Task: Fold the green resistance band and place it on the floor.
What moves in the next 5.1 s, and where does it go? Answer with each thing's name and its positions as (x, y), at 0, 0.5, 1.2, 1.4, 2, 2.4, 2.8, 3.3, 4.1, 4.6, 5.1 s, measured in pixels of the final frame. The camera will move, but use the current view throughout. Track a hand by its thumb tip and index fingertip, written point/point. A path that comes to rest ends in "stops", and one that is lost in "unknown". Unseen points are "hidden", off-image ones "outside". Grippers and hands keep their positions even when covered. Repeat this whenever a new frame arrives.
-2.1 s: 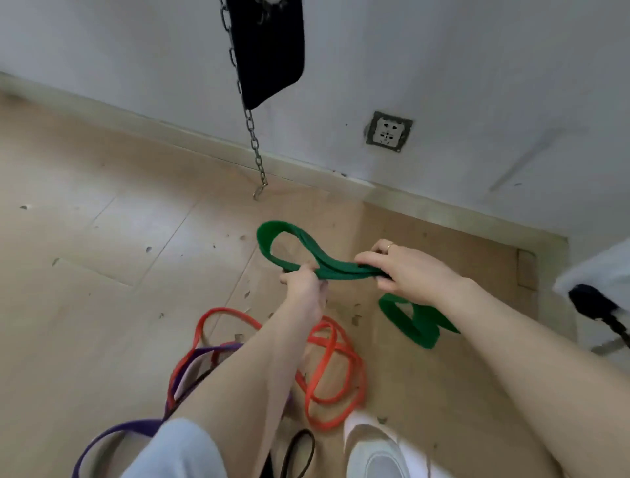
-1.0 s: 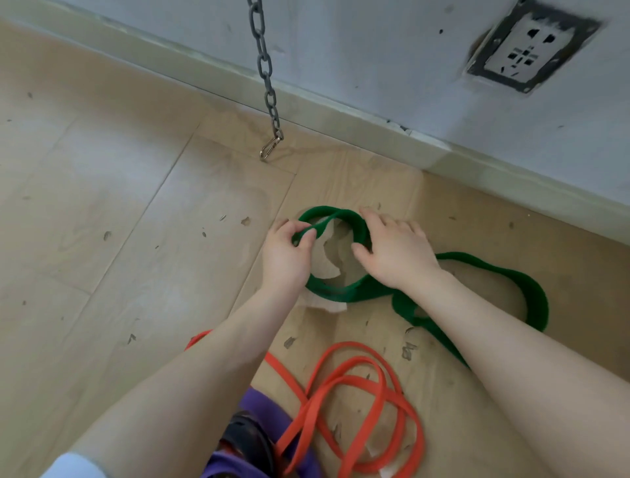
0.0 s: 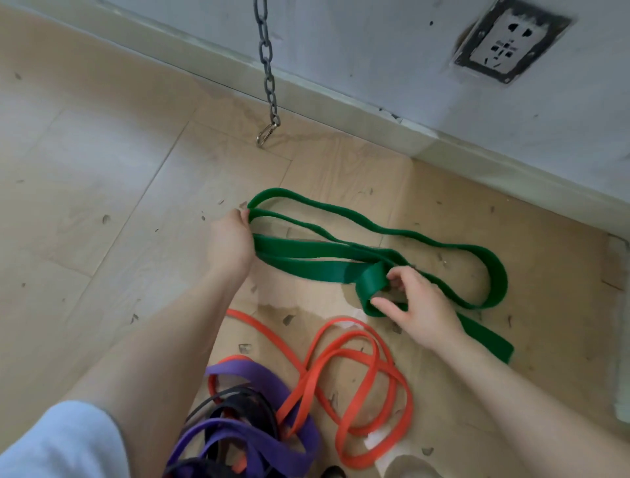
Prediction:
green resistance band: (369, 258) (364, 262) (360, 271) (370, 269) (367, 269) (357, 265) (360, 259) (351, 257) (350, 267) (349, 273) (356, 277)
left hand: (241, 206)/(249, 227) (276, 246)/(244, 220) (283, 302)/(303, 258) (279, 302)/(299, 255) (287, 296)/(297, 261) (261, 259)/(265, 242) (244, 255)/(246, 220) (272, 250)/(290, 207) (282, 259)/(309, 223) (296, 264)/(320, 249) (303, 258)/(313, 249)
right hand: (369, 297)/(383, 272) (402, 343)/(392, 308) (471, 378)/(466, 334) (529, 372)/(537, 347) (481, 362)/(485, 344) (459, 303)/(456, 291) (418, 313)/(428, 268) (391, 281)/(395, 240) (392, 278)/(388, 276) (414, 273)/(409, 267) (365, 322)/(402, 276)

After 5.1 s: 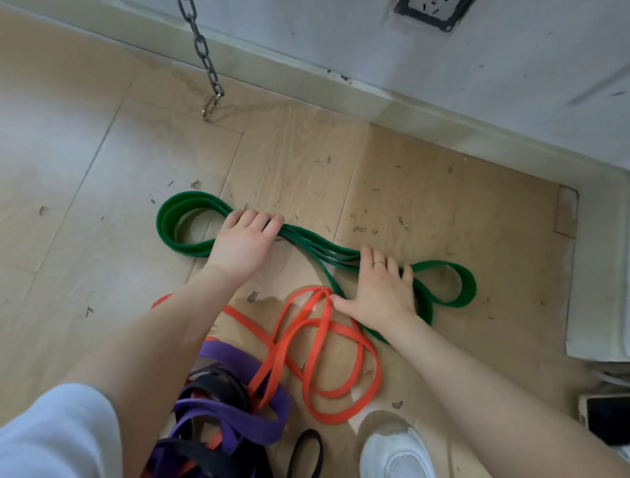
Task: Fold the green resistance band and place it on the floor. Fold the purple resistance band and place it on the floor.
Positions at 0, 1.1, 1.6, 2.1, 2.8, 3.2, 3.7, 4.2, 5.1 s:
green resistance band: (320, 248) (380, 181) (389, 187) (406, 218) stops
orange resistance band: (305, 350) (305, 350) (305, 350) (303, 444) hidden hidden hidden hidden (368, 385)
purple resistance band: (231, 412) (231, 412) (231, 412) (231, 412) (231, 412) (231, 412) (231, 412) (231, 412) (195, 419)
black resistance band: (219, 434) (219, 434) (219, 434) (219, 434) (219, 434) (219, 434) (219, 434) (219, 434) outside
left hand: (262, 233)/(273, 223) (302, 160)/(309, 149) (291, 204)/(310, 160) (326, 409)/(328, 334) unknown
right hand: (329, 291)/(364, 243) (458, 210)/(445, 194) (332, 284)/(343, 265) (332, 451)/(337, 461) unknown

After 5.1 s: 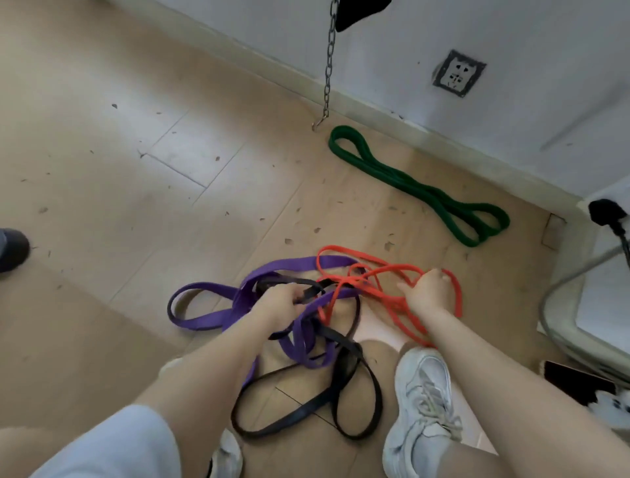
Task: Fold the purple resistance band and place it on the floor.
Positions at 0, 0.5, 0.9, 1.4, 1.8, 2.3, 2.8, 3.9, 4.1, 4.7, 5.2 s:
orange resistance band: (379, 284) outside stops
purple resistance band: (261, 301) (269, 304) (300, 259) (332, 326) (331, 324) (357, 349) (333, 321) (320, 319) (342, 345) hidden (433, 224)
black resistance band: (330, 375) (327, 373) (327, 393) hidden hidden hidden hidden hidden hidden hidden hidden
left hand: (303, 306)/(301, 300) (292, 300)/(300, 296) (301, 231)/(306, 240) unknown
right hand: (402, 283)/(430, 277) (322, 306)/(316, 306) (310, 340)/(326, 320) (368, 294)/(421, 243) unknown

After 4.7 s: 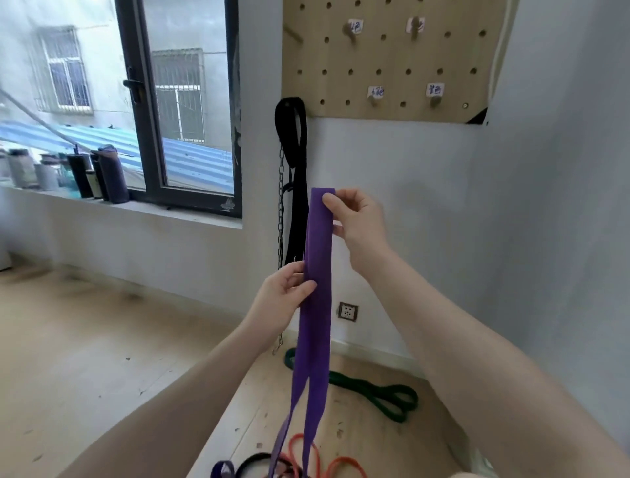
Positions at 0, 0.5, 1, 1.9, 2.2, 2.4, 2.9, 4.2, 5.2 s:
orange resistance band: (320, 463) (320, 463) (320, 463) (320, 463) (320, 463) (320, 463) (320, 463) (320, 463) (288, 443)
purple resistance band: (315, 330) (312, 354) (296, 378) (302, 304) (302, 319) (299, 362) (293, 385) (277, 348) (262, 396)
black resistance band: (258, 463) (258, 463) (258, 463) (258, 463) (258, 463) (258, 463) (258, 463) (258, 463) outside
left hand: (313, 284)/(319, 268) (304, 298)/(309, 285) (292, 289)/(302, 284) (306, 217)/(310, 210) (285, 233)/(294, 239) (287, 327)/(301, 335) (290, 368)/(292, 355) (277, 371)/(281, 361) (248, 377)/(247, 381)
right hand: (323, 197)/(330, 197) (324, 299)/(308, 300) (303, 331)/(296, 325) (307, 278)/(293, 282) (311, 300)/(302, 296) (314, 309)/(309, 312) (299, 342)/(296, 337) (286, 293)/(284, 294) (288, 450)/(292, 440)

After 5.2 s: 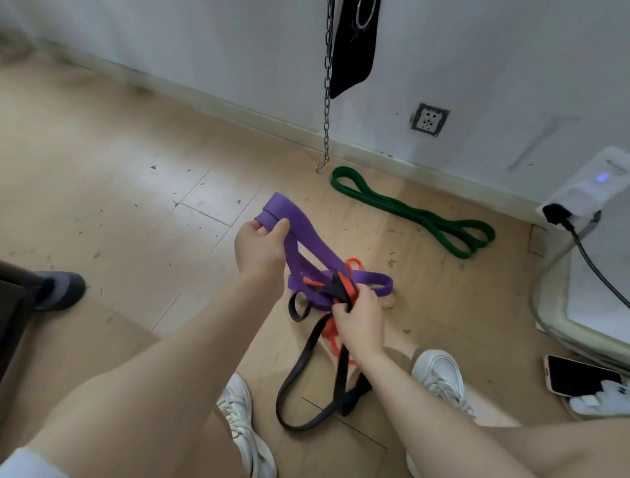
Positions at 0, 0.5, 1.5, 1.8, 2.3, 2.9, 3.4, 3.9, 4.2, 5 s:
orange resistance band: (340, 296) (337, 283) (366, 334) (350, 257) (362, 302) (343, 313) (370, 298) (355, 311) (375, 265) (320, 299)
purple resistance band: (305, 246) (291, 279) (302, 243) (293, 271) (294, 246) (303, 218) (288, 241) (301, 250) (270, 266) (301, 196)
black resistance band: (325, 365) (332, 338) (373, 339) (368, 276) (363, 322) (353, 307) (399, 311) (379, 310) (416, 307) (341, 360)
left hand: (283, 220)/(282, 225) (256, 242)/(246, 217) (323, 252)/(303, 205) (282, 258)/(265, 219) (289, 225)/(272, 176) (297, 224)/(285, 172) (274, 241)/(263, 202) (301, 249)/(299, 205) (255, 261)/(251, 218) (290, 190)/(262, 127)
right hand: (340, 301)/(344, 289) (361, 259)/(345, 239) (370, 282)/(374, 283) (470, 188)/(448, 167) (434, 291)/(428, 265) (345, 282)/(355, 282) (392, 246)/(425, 235) (358, 251)/(354, 224) (504, 200)/(510, 180) (332, 327)/(339, 288)

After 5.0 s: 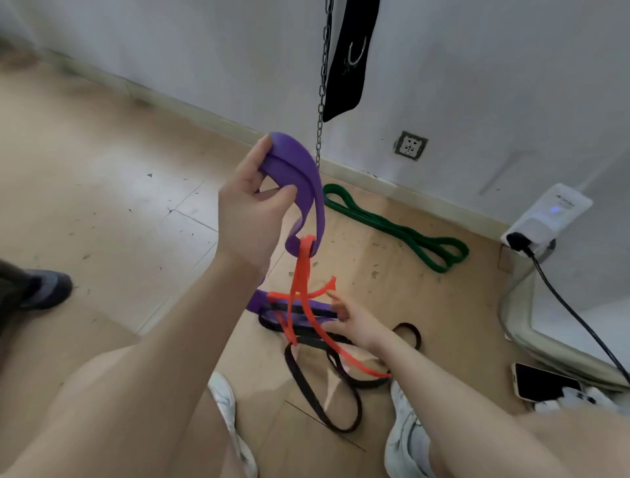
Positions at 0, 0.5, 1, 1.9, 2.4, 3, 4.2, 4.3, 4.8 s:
orange resistance band: (307, 301) (330, 293) (352, 220) (345, 346) stops
purple resistance band: (297, 197) (296, 200) (292, 250) (308, 195) (299, 269) (343, 207) (435, 149) (426, 159) (420, 159)
left hand: (289, 192)/(269, 138) (282, 204)/(269, 154) (278, 232)/(279, 193) (284, 188)/(281, 126) (343, 216)/(342, 213) (303, 206)/(322, 166) outside outside (376, 150)/(387, 114)
right hand: (318, 324)/(325, 290) (333, 269)/(328, 271) (416, 137)/(401, 139) (382, 212)/(350, 191) (333, 246)/(345, 161) (390, 234)/(393, 187) (432, 159)/(430, 110) (409, 177)/(407, 148) (455, 81)/(482, 44)

